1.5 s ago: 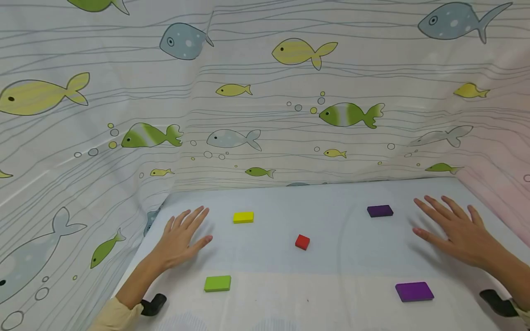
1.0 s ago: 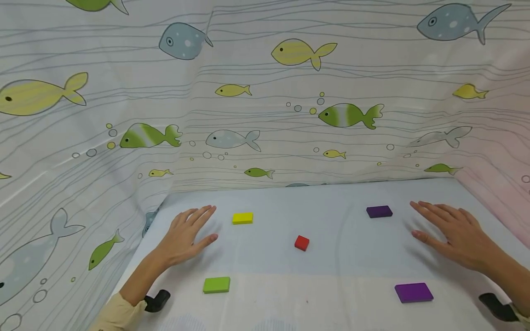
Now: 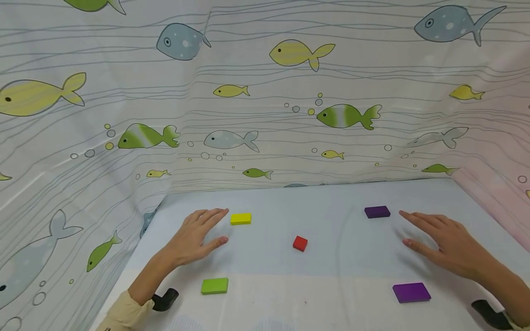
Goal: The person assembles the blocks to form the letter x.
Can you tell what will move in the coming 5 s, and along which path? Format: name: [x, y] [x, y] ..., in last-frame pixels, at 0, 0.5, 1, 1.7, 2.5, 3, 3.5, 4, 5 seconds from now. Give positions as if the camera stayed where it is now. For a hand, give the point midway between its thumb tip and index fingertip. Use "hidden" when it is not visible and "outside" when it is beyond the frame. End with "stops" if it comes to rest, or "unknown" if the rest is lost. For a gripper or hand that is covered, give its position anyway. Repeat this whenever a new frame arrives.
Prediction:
left hand: [222, 226] [233, 228] [239, 229] [249, 235] [261, 235] [267, 239] [274, 243] [280, 247] [288, 251]
right hand: [399, 230] [397, 237] [396, 242] [396, 247] [394, 253] [393, 255] [394, 261] [391, 265] [392, 274]

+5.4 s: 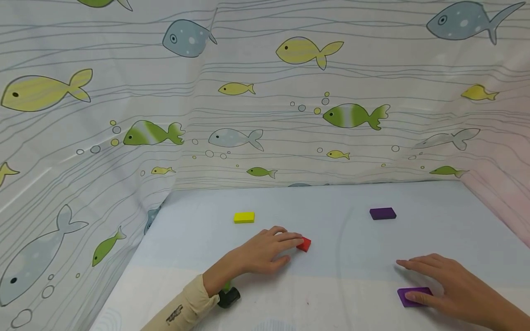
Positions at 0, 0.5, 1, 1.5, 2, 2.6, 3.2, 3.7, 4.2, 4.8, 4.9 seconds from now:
bright purple rectangular block: [416, 297] [416, 297] [416, 297] [417, 297] [417, 296] [414, 295] [405, 288] [397, 283] [391, 275] [382, 267] [380, 265]
right hand: [398, 283] [404, 293] [408, 300] [411, 304] [411, 304] [407, 301] [399, 294] [390, 289] [384, 282] [375, 274] [372, 272]

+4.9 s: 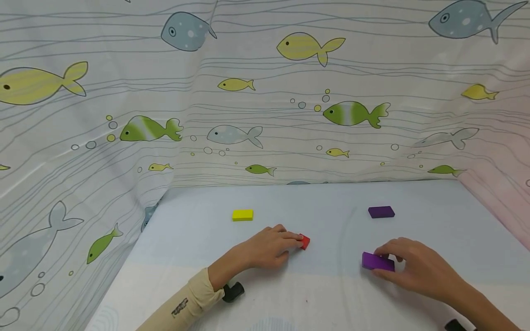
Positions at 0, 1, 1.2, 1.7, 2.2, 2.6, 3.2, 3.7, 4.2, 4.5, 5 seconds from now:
bright purple rectangular block: [378, 263] [360, 246] [356, 244] [345, 240] [337, 240] [334, 243] [325, 244] [323, 245] [318, 247] stops
right hand: [371, 270] [352, 251] [349, 248] [338, 245] [330, 245] [327, 246] [318, 247] [316, 249] [313, 252] stops

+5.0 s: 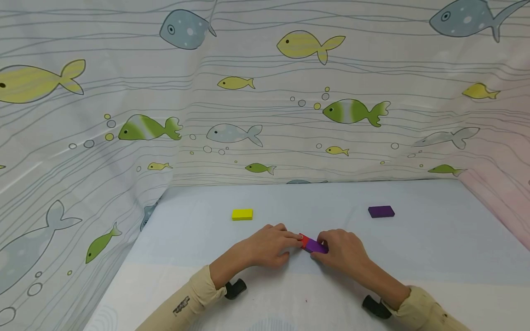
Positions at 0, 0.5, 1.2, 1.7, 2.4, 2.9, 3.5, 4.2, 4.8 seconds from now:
left hand: [291, 251] [291, 251] [291, 251] [291, 252] [291, 251] [290, 250] [290, 250] [267, 250] [244, 261]

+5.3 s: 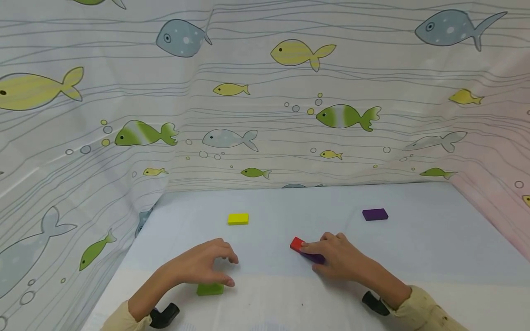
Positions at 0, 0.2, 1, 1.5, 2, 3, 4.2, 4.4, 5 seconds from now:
lime green rectangular block: [210, 288] [210, 288] [210, 288] [212, 286] [212, 284] [223, 274] [251, 262] [254, 260] [266, 258]
left hand: [230, 276] [224, 280] [214, 293] [213, 293] [213, 291] [225, 278] [252, 265] [255, 263] [267, 260]

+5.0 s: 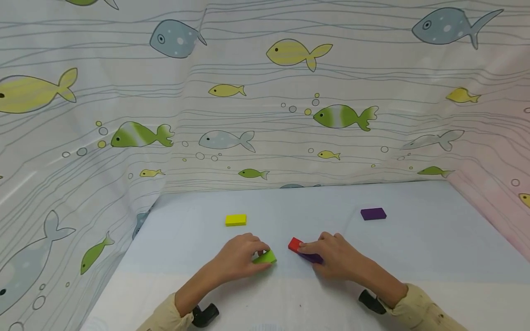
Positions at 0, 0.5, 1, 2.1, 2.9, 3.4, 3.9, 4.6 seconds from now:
lime green rectangular block: [264, 259] [274, 257] [280, 255] [285, 254] [288, 256] [288, 255] [288, 261] [289, 262]
left hand: [264, 262] [275, 260] [280, 258] [284, 258] [285, 261] [286, 259] [285, 253] [292, 262]

